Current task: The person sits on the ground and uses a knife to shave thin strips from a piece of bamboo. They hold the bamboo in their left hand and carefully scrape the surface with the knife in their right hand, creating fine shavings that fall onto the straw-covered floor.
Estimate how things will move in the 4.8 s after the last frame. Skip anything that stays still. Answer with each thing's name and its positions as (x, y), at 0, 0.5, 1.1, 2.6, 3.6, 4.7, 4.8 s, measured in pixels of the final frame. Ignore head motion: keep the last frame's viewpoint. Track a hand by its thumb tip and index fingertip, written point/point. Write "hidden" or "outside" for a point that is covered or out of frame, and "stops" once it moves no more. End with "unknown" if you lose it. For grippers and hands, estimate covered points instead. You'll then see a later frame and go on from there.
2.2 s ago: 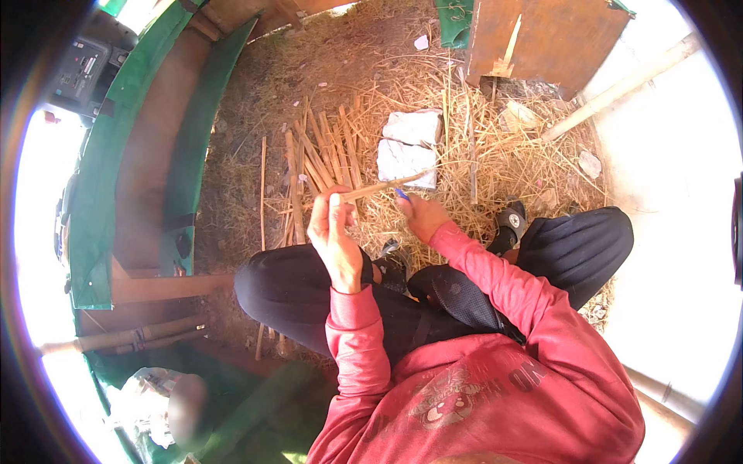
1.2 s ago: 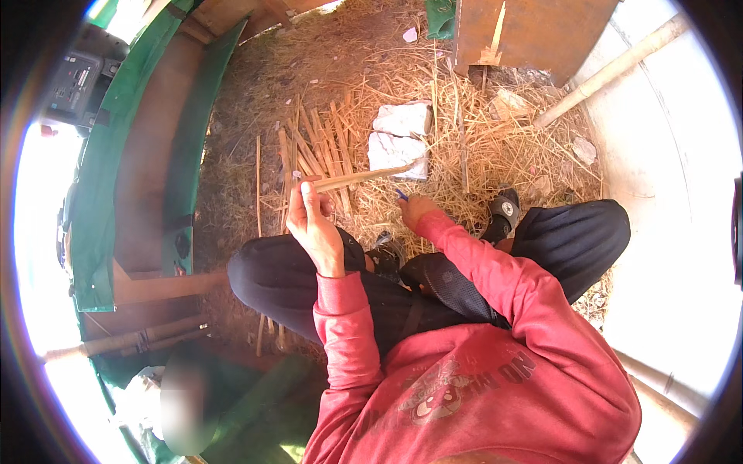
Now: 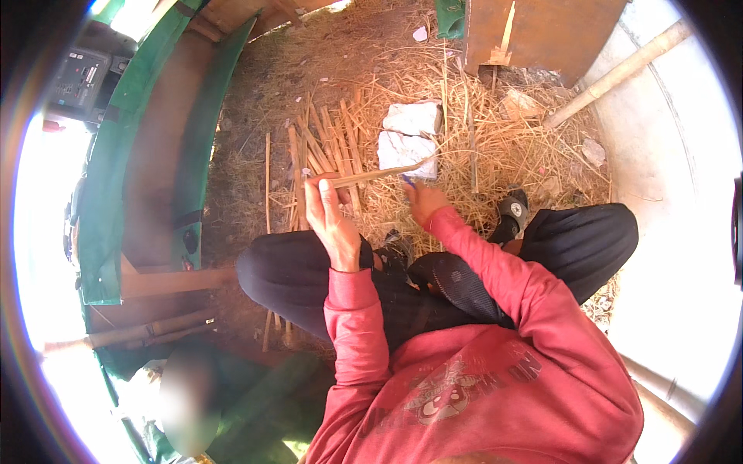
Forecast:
blue-handled knife: (407, 180) (375, 182) (369, 188) (393, 182) hidden (415, 162) (390, 168)
left hand: (321, 182)/(336, 182) (320, 179)/(336, 179) (303, 188)/(321, 185) (322, 180)/(336, 185) (327, 178)/(342, 181) (316, 189)/(330, 187) (321, 191)/(332, 189)
right hand: (405, 187)/(411, 189) (382, 190)/(388, 196) (370, 196)/(380, 194) (389, 189)/(400, 197) (466, 204)/(470, 200) (413, 169)/(417, 176) (397, 180)/(402, 183)

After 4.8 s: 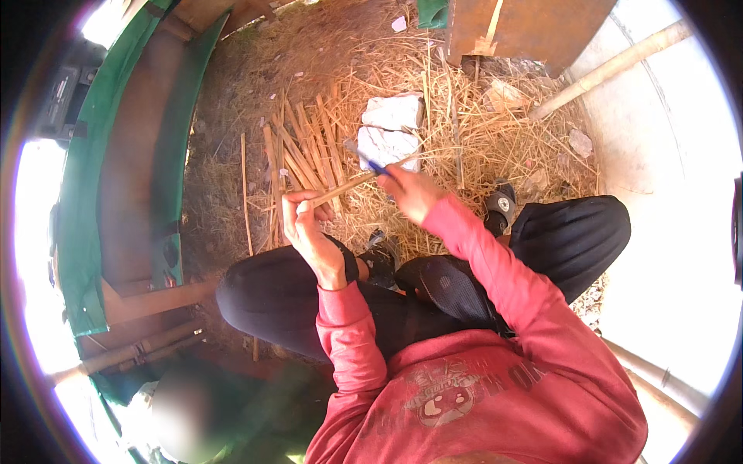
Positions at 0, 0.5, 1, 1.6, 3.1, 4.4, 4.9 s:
flat bamboo strip: (352, 184) (358, 185) (365, 178) (346, 187) (352, 177) (367, 172) (360, 171)
blue-handled knife: (376, 167) (369, 192) (377, 189) (363, 181) (424, 185) (380, 184) (406, 173)
left hand: (303, 199)/(316, 195) (309, 199)/(319, 199) (302, 195)/(313, 195) (285, 198)/(296, 200) (289, 197)/(303, 194) (294, 180)/(312, 177) (290, 194)/(309, 188)
right hand: (384, 180)/(390, 182) (370, 206)/(381, 204) (381, 199)/(389, 196) (383, 193)/(385, 182) (418, 188)/(425, 188) (387, 188)/(391, 186) (406, 177)/(416, 182)

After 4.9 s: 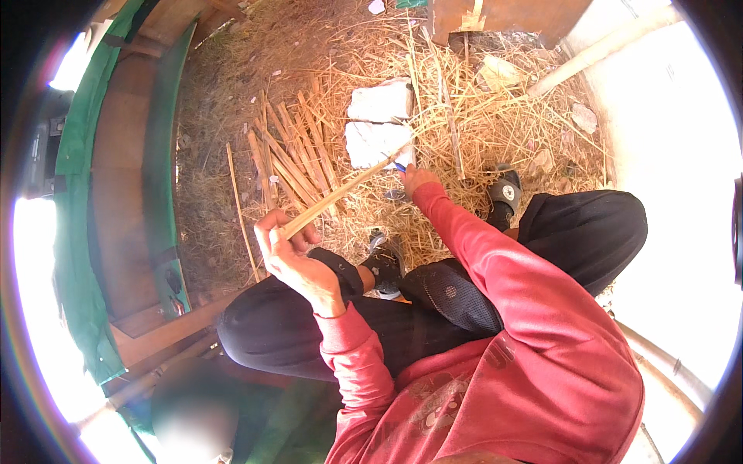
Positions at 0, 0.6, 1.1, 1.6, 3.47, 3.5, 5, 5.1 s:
flat bamboo strip: (342, 191) (345, 199) (348, 195) (341, 192) (328, 201) (328, 203) (330, 197) (337, 193)
blue-handled knife: (399, 166) (352, 202) (374, 184) (384, 178) (342, 196) (343, 198) (367, 176) (391, 170)
left hand: (270, 231)/(289, 219) (286, 223)/(302, 217) (283, 225)/(302, 219) (273, 224)/(293, 216) (263, 226)/(281, 216) (260, 227)/(279, 216) (257, 226)/(278, 214) (263, 225)/(285, 213)
right hand: (400, 171)/(411, 174) (358, 214)/(367, 206) (372, 195)/(382, 189) (380, 187)/(389, 182) (340, 214)/(354, 209) (341, 211)/(355, 205) (374, 184)/(384, 182) (392, 180)/(402, 178)

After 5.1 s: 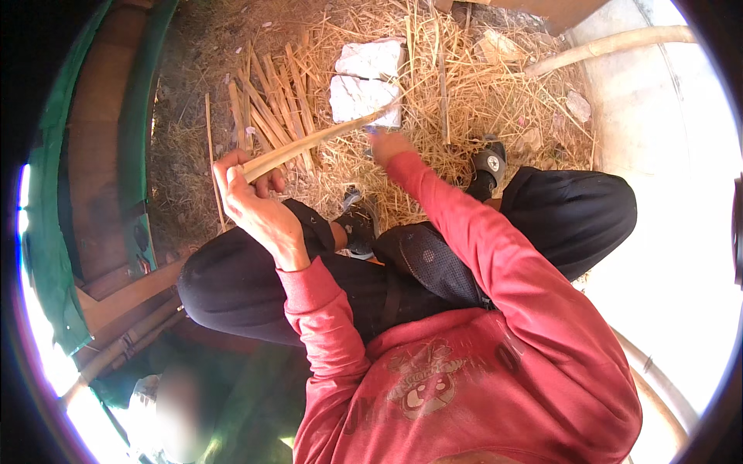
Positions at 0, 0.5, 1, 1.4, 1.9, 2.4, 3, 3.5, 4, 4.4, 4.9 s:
flat bamboo strip: (315, 139) (330, 134) (326, 137) (319, 156) (322, 148) (306, 149) (310, 153) (311, 152) (319, 146) stops
blue-handled knife: (370, 130) (376, 131) (387, 110) (321, 168) (355, 143) (307, 162) (325, 150) (323, 143) (328, 148) (349, 146) (353, 140)
left hand: (232, 170)/(257, 159) (238, 175)/(263, 164) (248, 176)/(247, 161) (273, 185)/(261, 171) (264, 175)/(253, 163) (257, 171)/(239, 165) (260, 169)/(240, 165) (265, 169)/(244, 161) (270, 168)/(250, 157) (257, 169)/(234, 164) (257, 168)/(236, 162)
right hand: (371, 141)/(380, 140) (379, 135)/(390, 136) (376, 115)/(383, 122) (330, 181)/(339, 167) (349, 155)/(358, 150) (314, 175)/(328, 164) (332, 162)/(345, 152) (333, 151)/(345, 144) (339, 158)/(352, 146) (345, 163)/(359, 156) (344, 151)/(357, 144)

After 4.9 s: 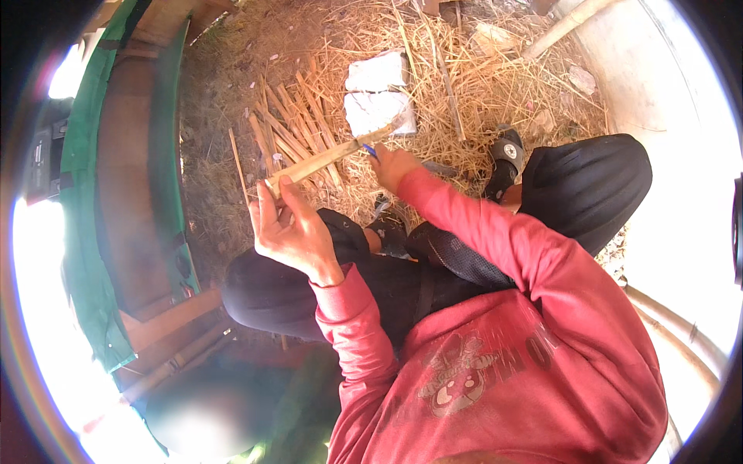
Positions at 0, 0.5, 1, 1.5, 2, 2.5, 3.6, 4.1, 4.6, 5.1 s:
blue-handled knife: (369, 150) (364, 153) (421, 147) (368, 154) (365, 149) (376, 142) (348, 156) (382, 145) (361, 155) (371, 149)
left hand: (281, 182)/(262, 180) (279, 184)/(259, 182) (280, 186)/(261, 183) (274, 190)/(260, 189) (275, 186)/(260, 186) (266, 186)/(250, 184) (275, 188)/(264, 178) (268, 190)/(256, 183) (280, 183)/(273, 173) (281, 185)/(278, 172)
right hand: (362, 161)/(373, 153) (369, 158)/(378, 152) (419, 152)/(426, 151) (366, 158)/(378, 156) (370, 153)/(380, 150) (377, 145)/(390, 144) (362, 167)/(370, 165) (375, 151)/(390, 155) (364, 156)/(374, 155) (371, 156)/(382, 156)

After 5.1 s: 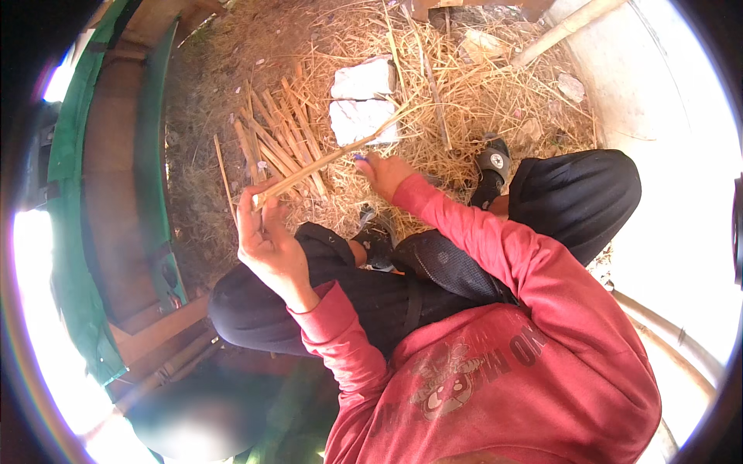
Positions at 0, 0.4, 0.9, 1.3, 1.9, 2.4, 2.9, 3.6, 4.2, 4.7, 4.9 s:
blue-handled knife: (360, 158) (364, 149) (376, 139) (353, 165) (380, 151) (351, 157) (368, 146) (373, 138) (338, 163) (350, 161) (358, 156)
left hand: (268, 200)/(265, 185) (270, 204)/(264, 187) (263, 208)/(255, 196) (265, 199)/(262, 182) (269, 190)/(265, 175) (248, 205)/(232, 199) (256, 200)/(237, 193) (256, 204)/(239, 196) (269, 194)/(263, 179) (252, 203)/(239, 193) (254, 192)/(238, 184)
right hand: (360, 166)/(371, 166) (368, 154)/(379, 156) (370, 149)/(375, 147) (355, 175)/(364, 171) (372, 159)/(379, 156) (359, 162)/(370, 159) (366, 155)/(376, 151) (371, 143)/(377, 144) (342, 172)/(352, 166) (349, 171)/(360, 162) (355, 165)/(366, 158)

